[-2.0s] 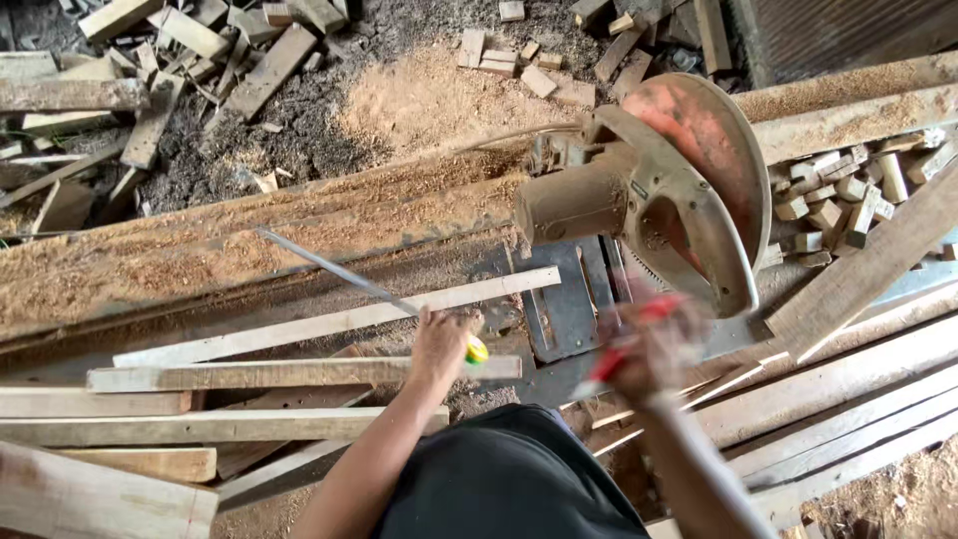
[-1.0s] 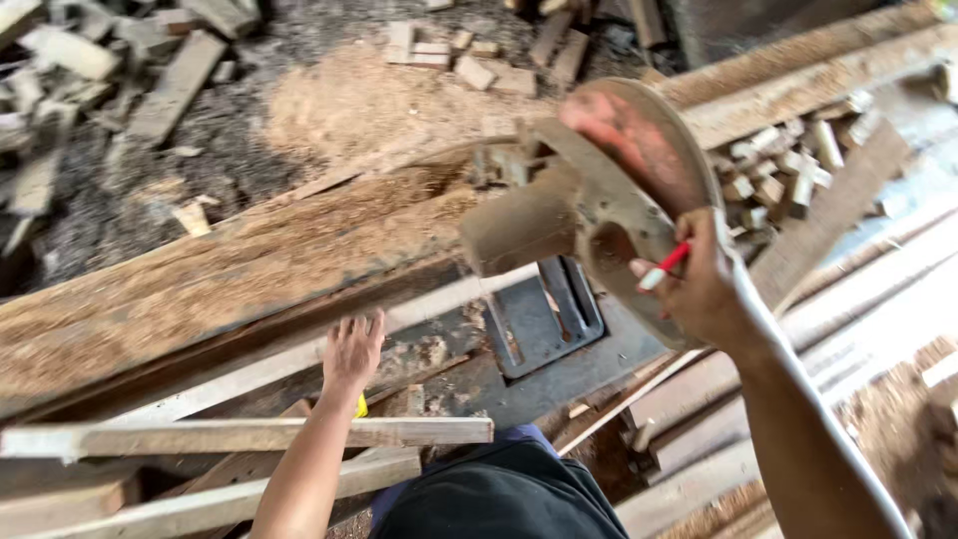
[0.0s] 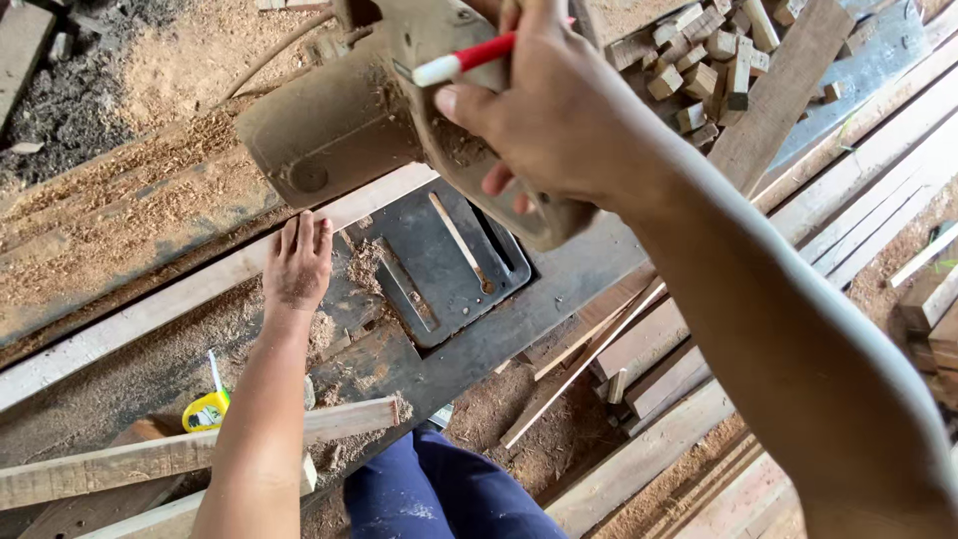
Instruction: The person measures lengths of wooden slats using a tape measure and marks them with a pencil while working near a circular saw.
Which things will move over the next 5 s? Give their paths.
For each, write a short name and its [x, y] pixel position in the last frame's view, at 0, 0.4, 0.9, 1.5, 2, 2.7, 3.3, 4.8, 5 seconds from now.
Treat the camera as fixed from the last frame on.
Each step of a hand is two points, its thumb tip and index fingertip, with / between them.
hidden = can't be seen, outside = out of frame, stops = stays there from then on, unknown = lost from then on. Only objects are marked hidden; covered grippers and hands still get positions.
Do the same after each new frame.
red pencil with white cap: [482, 54] [418, 64] [452, 54] [445, 56] [434, 44] [505, 250] [541, 329] [362, 105] [381, 424]
pale wooden slat: [239, 266] [231, 279] [243, 270] [240, 282] [241, 284] [227, 305] [224, 306] [232, 319] [207, 323]
orange and grey chop saw: [442, 97] [399, 91] [422, 93] [418, 103] [417, 97] [445, 169] [453, 206] [347, 31] [378, 38]
left hand: [318, 247]/[322, 220] [328, 244]/[337, 217] [331, 247]/[352, 219] [338, 238]/[337, 227] [338, 235]/[336, 228] [331, 257]/[324, 245] [333, 252]/[332, 230] [301, 318]/[264, 292] [303, 324]/[267, 288]
right hand: [449, 87]/[498, 22] [393, 95]/[440, 20] [434, 96]/[479, 54] [435, 101]/[476, 72] [432, 100]/[453, 73] [485, 257]/[521, 219] [514, 326]/[540, 307] [323, 94]/outside [372, 428]/[391, 401]

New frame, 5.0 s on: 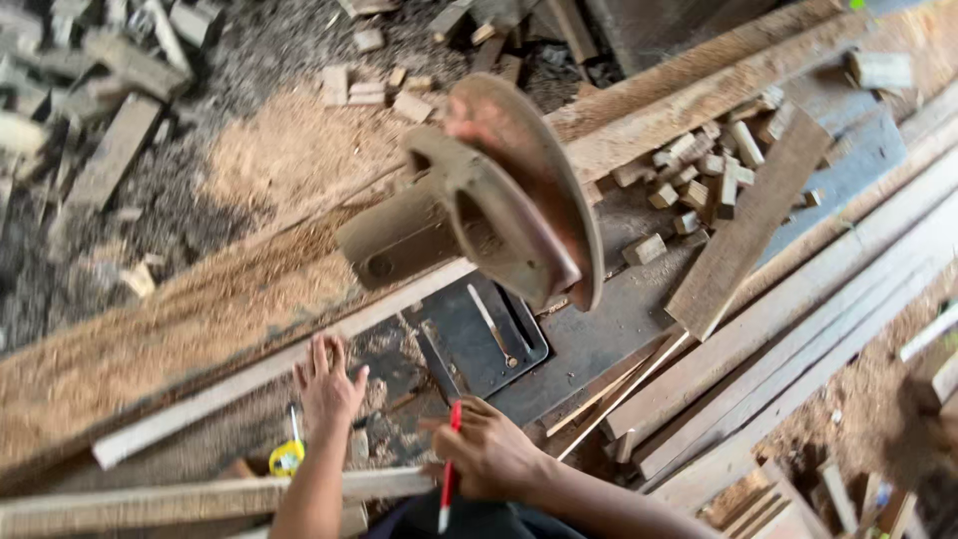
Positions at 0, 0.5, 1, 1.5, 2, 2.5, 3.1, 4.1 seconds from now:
red pencil with white cap: [449, 466] [538, 455] [482, 420] [606, 402] [727, 236] [554, 380] [464, 436] [435, 421]
pale wooden slat: [287, 362] [347, 387] [424, 432] [648, 307] [739, 221] [703, 266] stops
wooden slat with saw marks: [187, 502] [187, 502] [187, 502] [187, 502] [187, 502] [187, 502] outside outside
left hand: [367, 369]/[340, 337] [368, 377]/[359, 358] [433, 439]/[435, 404] [537, 420]/[499, 401] [543, 413]/[527, 416] [327, 514]/[292, 506] [231, 493]/[253, 478] [222, 534]/[238, 502]
right hand: [442, 468]/[458, 448] [527, 450]/[538, 443] [480, 427]/[475, 403] [613, 389]/[607, 374] [741, 250]/[729, 250] [547, 376]/[549, 352] [452, 466]/[459, 469] [417, 421]/[398, 408]

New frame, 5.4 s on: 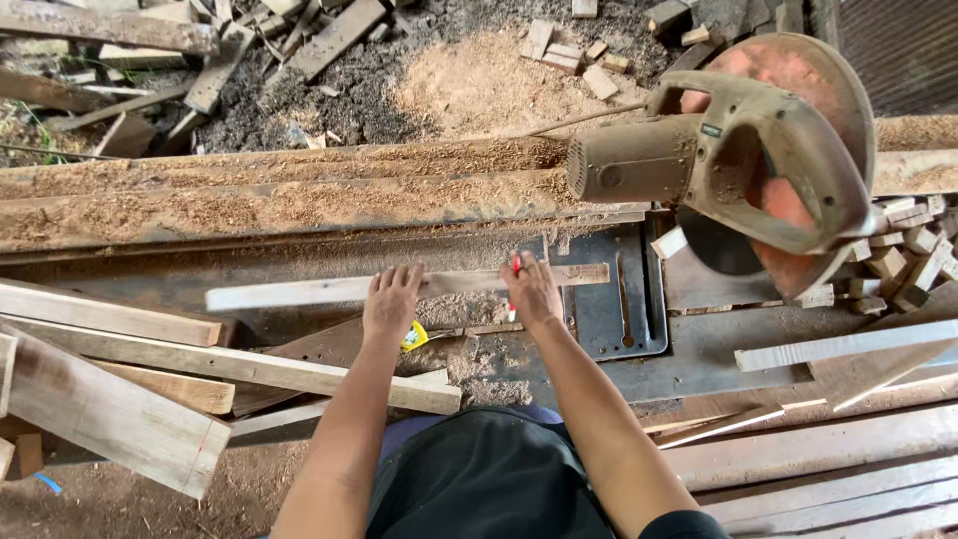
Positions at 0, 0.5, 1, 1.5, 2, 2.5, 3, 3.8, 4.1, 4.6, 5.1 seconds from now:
yellow tape measure: [413, 335] [417, 333] [421, 330] [462, 328] [371, 313] [403, 328] [441, 317] [507, 298] stops
red pencil with white cap: [513, 284] [543, 324] [542, 282] [507, 317] [547, 314] [578, 371] [542, 327] [891, 159] [822, 112] [834, 103] [843, 89]
wooden slat with saw marks: [407, 284] [443, 267] [466, 276] [447, 273] [466, 296] [474, 299] [394, 170] [402, 288] [427, 241] [438, 220] [447, 212]
orange and grey chop saw: [748, 162] [748, 162] [748, 162] [748, 162] [748, 162] [748, 162] [748, 162] [805, 168] [749, 126] stops
left hand: [418, 297]/[421, 265] [449, 334]/[448, 298] [437, 342]/[416, 318] [464, 346]/[455, 310] [384, 321]/[362, 303] [402, 348]/[402, 317] [463, 221]/[451, 218] [383, 305]/[383, 268] [432, 253]/[441, 224] [457, 233]/[478, 219] [471, 221]/[490, 208]
right hand: [516, 277]/[509, 269] [532, 322]/[538, 293] [537, 284]/[531, 273] [494, 302]/[494, 297] [549, 315]/[545, 307] [566, 371]/[575, 341] [512, 313]/[523, 295] [830, 157]/[893, 143] [790, 118]/[836, 110] [794, 101]/[825, 112] [797, 111]/[838, 109]

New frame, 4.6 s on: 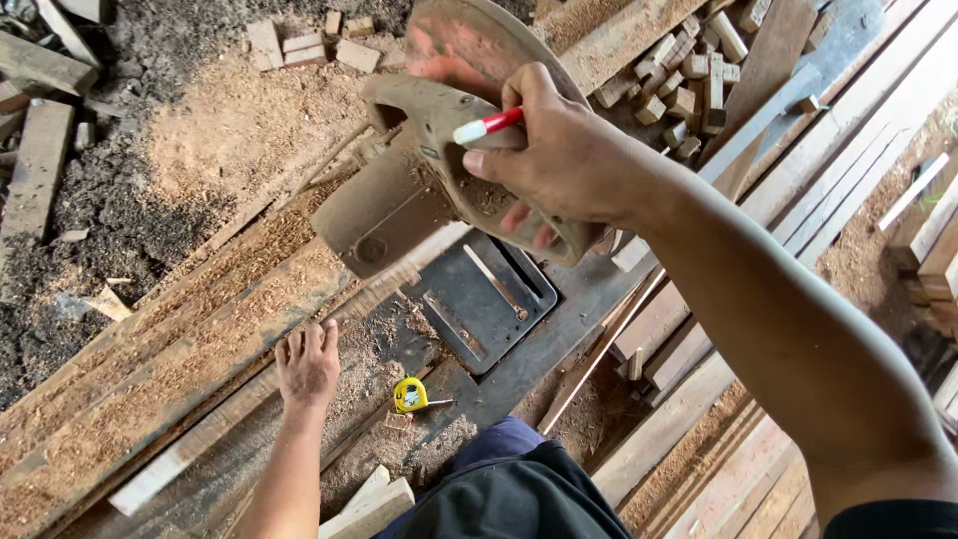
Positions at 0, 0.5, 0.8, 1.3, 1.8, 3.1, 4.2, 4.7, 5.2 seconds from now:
red pencil with white cap: [501, 120] [498, 103] [491, 95] [497, 97] [499, 102] [570, 179] hidden hidden [591, 271]
wooden slat with saw marks: [299, 355] [300, 347] [303, 340] [301, 343] [296, 351] [277, 331] [291, 323] [286, 333] [281, 343]
orange and grey chop saw: [457, 157] [457, 160] [454, 155] [457, 156] [456, 163] [488, 189] hidden hidden [533, 273]
left hand: [326, 351]/[332, 323] [326, 337]/[332, 312] [334, 334]/[330, 314] [372, 301]/[373, 280] [387, 292]/[369, 282] [371, 270]/[359, 266] [375, 270]/[361, 264] unknown
right hand: [467, 153]/[503, 121] [477, 158]/[511, 112] [473, 152]/[501, 82] [480, 143]/[513, 96] [479, 148]/[513, 100] [544, 207]/[563, 182] unknown

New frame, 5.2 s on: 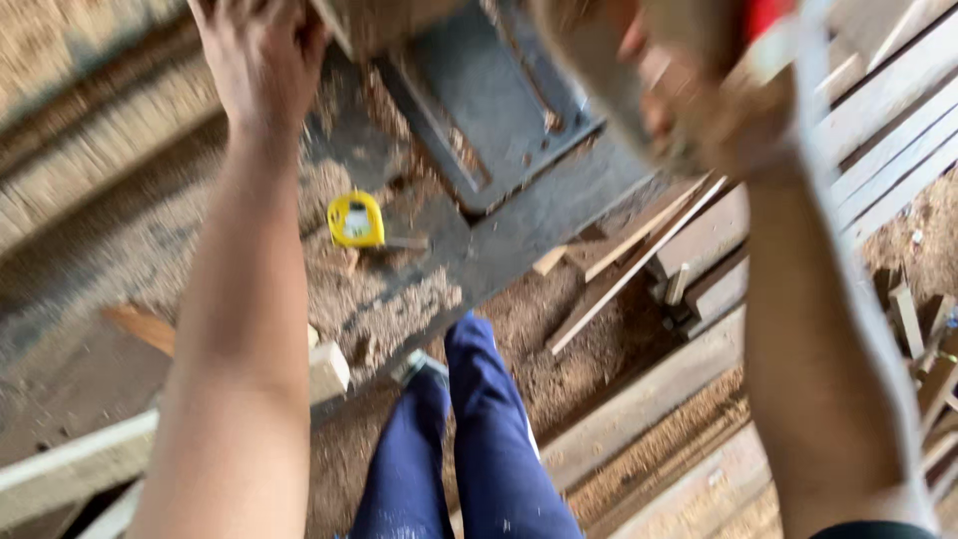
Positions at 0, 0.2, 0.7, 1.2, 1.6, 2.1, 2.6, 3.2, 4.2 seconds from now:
red pencil with white cap: [769, 22] [693, 122] [685, 41] hidden hidden [440, 312] [750, 256] [628, 217] [541, 244]
wooden slat with saw marks: [157, 120] [127, 108] [40, 85] [116, 134] [205, 192] [446, 267] [668, 89] [694, 150] outside
long pale wooden slat: [75, 470] [75, 470] [75, 470] hidden hidden hidden hidden hidden outside
orange and grey chop saw: [614, 45] outside outside outside outside outside stops
left hand: [315, 30]/[295, 32] [296, 15]/outside [269, 66]/outside [245, 120]/[182, 33] [237, 196]/[219, 158] [328, 307]/[305, 270] [449, 261]/[437, 219] [694, 248]/[625, 154] [253, 448]/[204, 384]
right hand: [651, 19]/outside [629, 97]/[691, 50] [630, 60]/outside unknown

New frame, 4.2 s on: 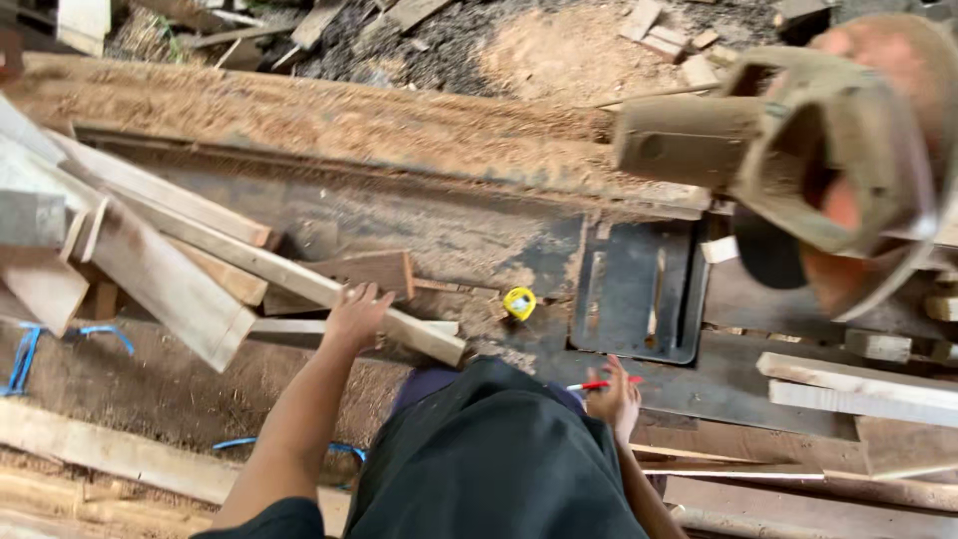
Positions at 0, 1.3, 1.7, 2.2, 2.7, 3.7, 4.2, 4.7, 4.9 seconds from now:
red pencil with white cap: [603, 385] [577, 369] [618, 379] [680, 395] [496, 328] [621, 384] [636, 378] [659, 367] [671, 372]
long pale wooden slat: [254, 260] [272, 262] [339, 296] [240, 230] [442, 300] [330, 297] [399, 344] [520, 323] [561, 324]
left hand: [373, 343]/[388, 294] [397, 306]/[403, 287] [293, 264]/[257, 281] [252, 188]/[307, 186] [191, 187]/[259, 166] [397, 273]/[408, 259] [392, 265]/[404, 257] [472, 277]/[475, 292] [480, 327]/[475, 318]
right hand: [591, 372]/[611, 360] [550, 380]/[593, 327] [597, 389]/[643, 348] [594, 382]/[647, 339] [502, 318]/[507, 292] [588, 373]/[615, 363] [634, 366]/[636, 354] [642, 372]/[660, 347] [656, 375]/[674, 354]

